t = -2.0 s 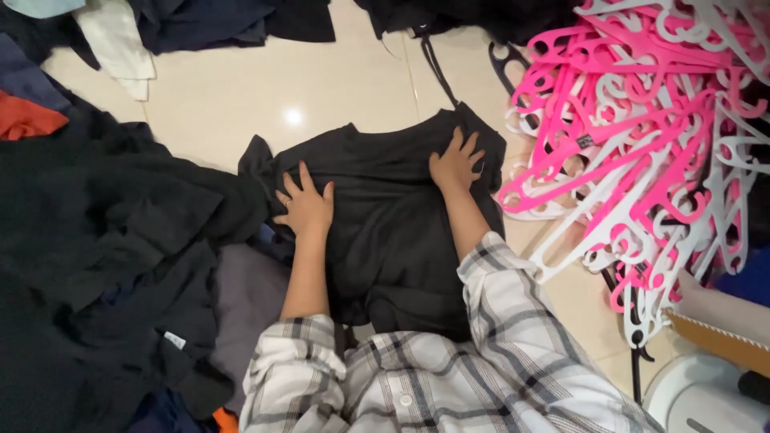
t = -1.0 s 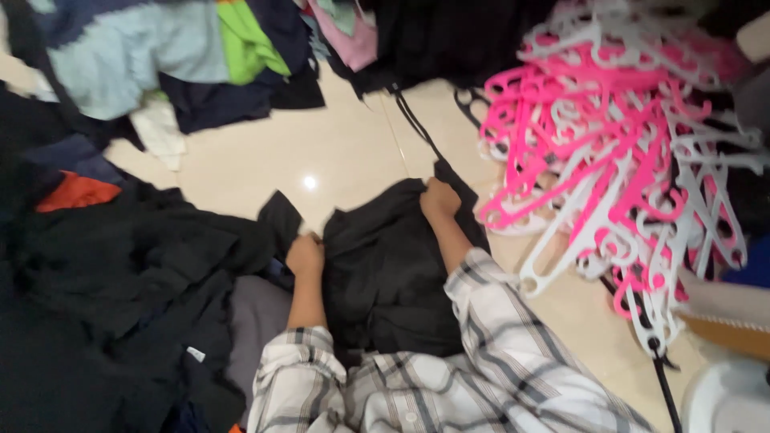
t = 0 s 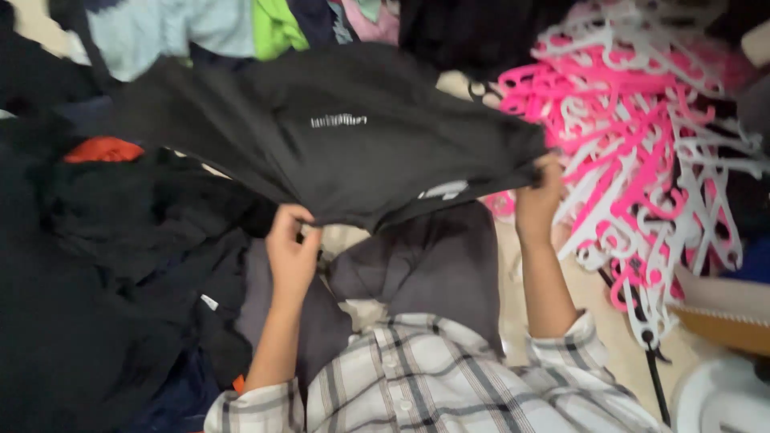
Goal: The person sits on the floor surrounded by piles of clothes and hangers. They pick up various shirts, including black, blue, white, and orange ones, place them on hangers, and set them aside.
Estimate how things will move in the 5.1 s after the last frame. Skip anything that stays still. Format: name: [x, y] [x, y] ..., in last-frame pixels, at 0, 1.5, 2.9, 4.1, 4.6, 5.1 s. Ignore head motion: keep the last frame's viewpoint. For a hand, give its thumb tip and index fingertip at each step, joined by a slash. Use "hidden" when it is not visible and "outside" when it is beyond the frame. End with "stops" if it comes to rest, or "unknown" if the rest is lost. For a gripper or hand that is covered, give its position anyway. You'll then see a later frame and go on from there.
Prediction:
black T-shirt with white logo: [343, 138] [401, 170] [389, 174] [397, 177] [388, 177] [388, 175]
pink plastic hanger: hidden hidden [634, 178] [590, 174] [488, 252] [491, 256]
left hand: [317, 230]/[310, 223] [417, 272]/[427, 254] [410, 281]/[415, 244] [391, 261]/[398, 241] [374, 248]/[382, 236] [376, 244]/[386, 231]
right hand: [512, 168]/[527, 171] [531, 197]/[560, 196] [604, 190]/[612, 183] [583, 169]/[590, 150] [528, 263]/[516, 256] [529, 268]/[519, 256]

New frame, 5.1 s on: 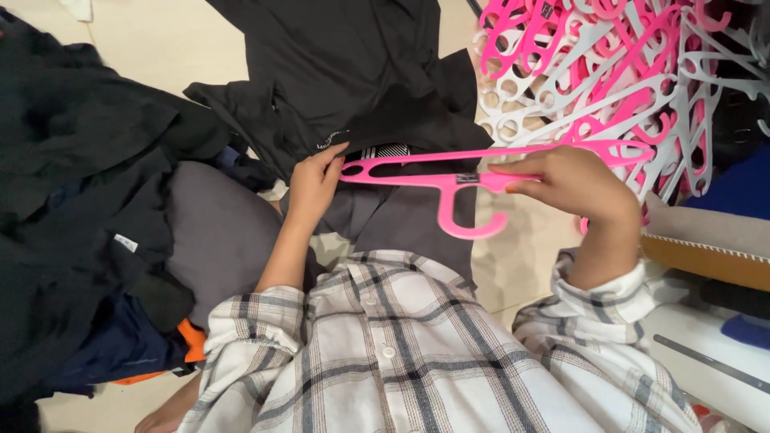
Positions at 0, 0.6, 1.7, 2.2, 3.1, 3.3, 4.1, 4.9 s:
black T-shirt with white logo: [349, 72] [346, 69] [353, 64] [344, 64] [337, 22] [292, 35] [138, 167] [99, 219]
pink plastic hanger: [469, 176] [402, 167] [395, 162] [380, 153] [245, 47] [130, 97] outside outside
left hand: [336, 161]/[349, 145] [348, 165]/[362, 148] [361, 171]/[379, 169] [358, 168]/[372, 160] [341, 180]/[328, 139] [274, 170]/[243, 141] outside outside
right hand: [512, 190]/[501, 175] [439, 172]/[427, 160] [521, 130]/[518, 132] [487, 151]/[492, 109] [330, 176]/[325, 160] [273, 228]/[230, 186] [262, 213]/[226, 171] [142, 306]/[88, 282]

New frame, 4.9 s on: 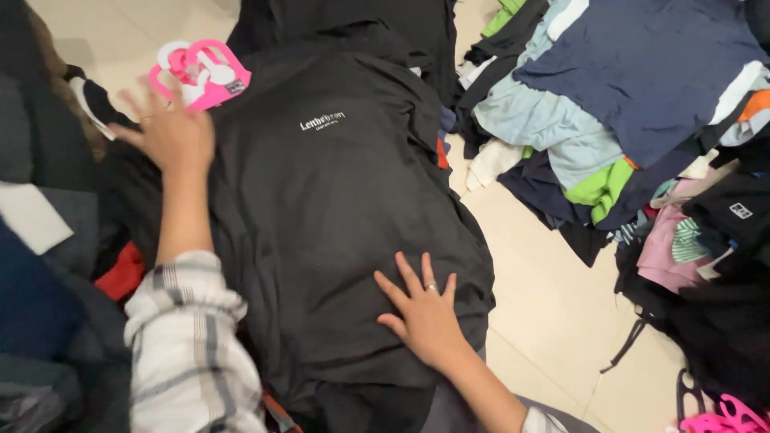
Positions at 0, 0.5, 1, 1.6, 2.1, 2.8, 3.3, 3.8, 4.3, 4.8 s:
black T-shirt with white logo: [343, 204] [342, 173] stops
navy dotted polo shirt: [644, 72] [644, 72] [644, 72] [644, 72] [644, 72] [657, 81] [686, 165] [584, 340] [503, 312] [507, 325]
left hand: [193, 111]/[170, 73] [348, 113]/[339, 86] [532, 261]/[530, 236] [534, 256]/[530, 230] [535, 258]/[536, 228] [529, 263]/[531, 232] [529, 273]/[536, 225] [472, 357]/[472, 359] [469, 342]/[474, 329] [482, 339]/[488, 335]
right hand: [377, 319]/[377, 275] [399, 289]/[394, 264] [564, 337]/[560, 318] [618, 180]/[628, 152] [618, 151]/[632, 129] [584, 212]/[583, 201] [618, 354]/[620, 341] outside [503, 321]/[511, 298] [539, 349]/[549, 330]

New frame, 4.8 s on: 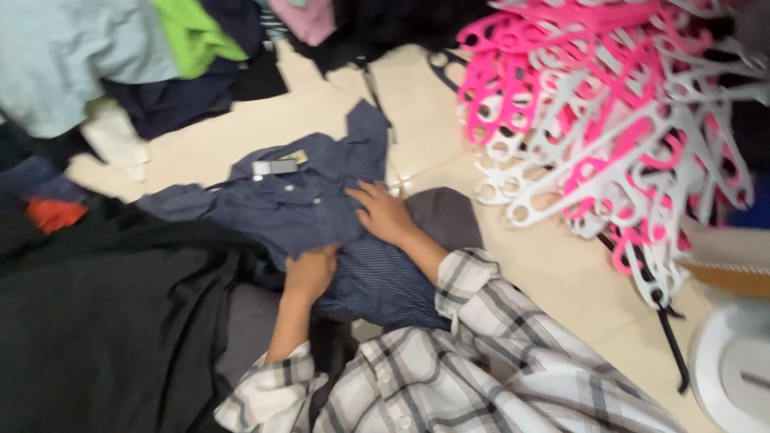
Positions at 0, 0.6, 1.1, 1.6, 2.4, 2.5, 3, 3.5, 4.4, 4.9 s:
navy dotted polo shirt: [331, 229] [323, 225] [323, 225] [323, 225] [323, 225] [323, 225] [341, 220] [354, 229] [341, 237] [336, 245]
white plastic hanger: [587, 174] [587, 174] [587, 174] [645, 231] [586, 310] [572, 294] [493, 164] [313, 140] [305, 151] [265, 171]
left hand: [334, 259]/[338, 246] [508, 232]/[515, 209] [501, 231]/[512, 198] [501, 228]/[513, 196] [493, 230]/[502, 201] [491, 236]/[506, 204] [259, 196]/[256, 186] [265, 184]/[252, 173] [253, 169]/[251, 152] [233, 184]/[217, 166]
right hand: [361, 211]/[348, 192] [511, 229]/[513, 205] [535, 179]/[554, 155] [523, 267]/[532, 252] [540, 303]/[569, 267] [539, 290]/[565, 265] [524, 161]/[535, 145] [364, 131]/[365, 124] [351, 132]/[350, 125] [311, 148]/[308, 143]

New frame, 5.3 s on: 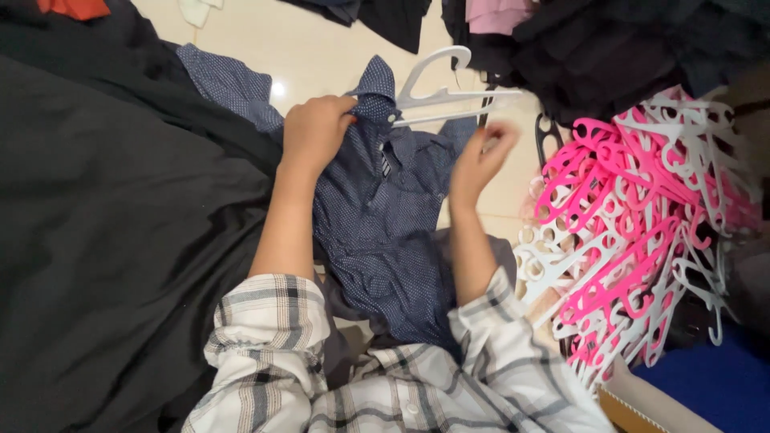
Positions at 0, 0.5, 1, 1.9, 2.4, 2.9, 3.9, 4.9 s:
navy dotted polo shirt: [379, 216] [376, 203] stops
white plastic hanger: [415, 99] [416, 91] [428, 117] [429, 118] [420, 113] [408, 112] [404, 118] [407, 76]
left hand: [346, 118]/[355, 108] [344, 110]/[358, 99] [347, 100]/[353, 98] [345, 102]/[357, 103] [334, 96]/[336, 97] [342, 109]/[343, 101] [343, 103]/[347, 113] [274, 165]/[280, 133]
right hand: [480, 127]/[487, 125] [438, 137]/[439, 125] [513, 151]/[520, 137] [482, 158]/[490, 142] [606, 171]/[534, 145] [557, 155]/[531, 150] [500, 155]/[505, 147] [509, 83]/[540, 5]

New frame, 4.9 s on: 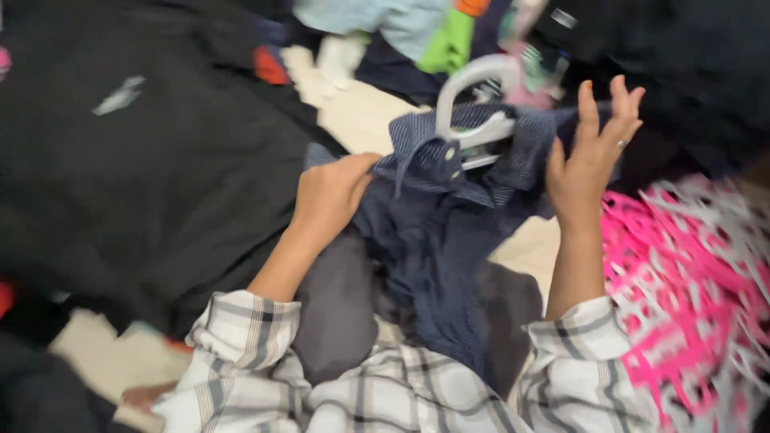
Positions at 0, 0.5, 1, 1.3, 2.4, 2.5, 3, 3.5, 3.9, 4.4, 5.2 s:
navy dotted polo shirt: [439, 229] [161, 143] [161, 158] [108, 155] [148, 168] stops
white plastic hanger: [475, 126] [26, 50] outside outside outside outside outside hidden hidden hidden hidden
light blue shirt: [367, 18] [367, 18] [367, 18] [367, 18] [367, 18] [367, 18] [367, 18] [367, 18] [367, 18] [367, 18] outside
left hand: [367, 179]/[377, 156] outside outside outside [243, 208]/[235, 194] [248, 204]/[240, 187] [220, 208]/[216, 189] [210, 158]/[198, 138] [415, 98]/[413, 65] [432, 53]/[460, 7] [427, 64]/[438, 37]
right hand: [556, 142]/[582, 85] [315, 258]/[293, 210] [308, 216]/[295, 188] [261, 222]/[246, 208] [451, 270]/[449, 242] [499, 287]/[504, 258] [512, 301]/[513, 285] [531, 310]/[533, 297] [531, 295]/[532, 287] [528, 290]/[533, 276] [520, 305]/[530, 286]

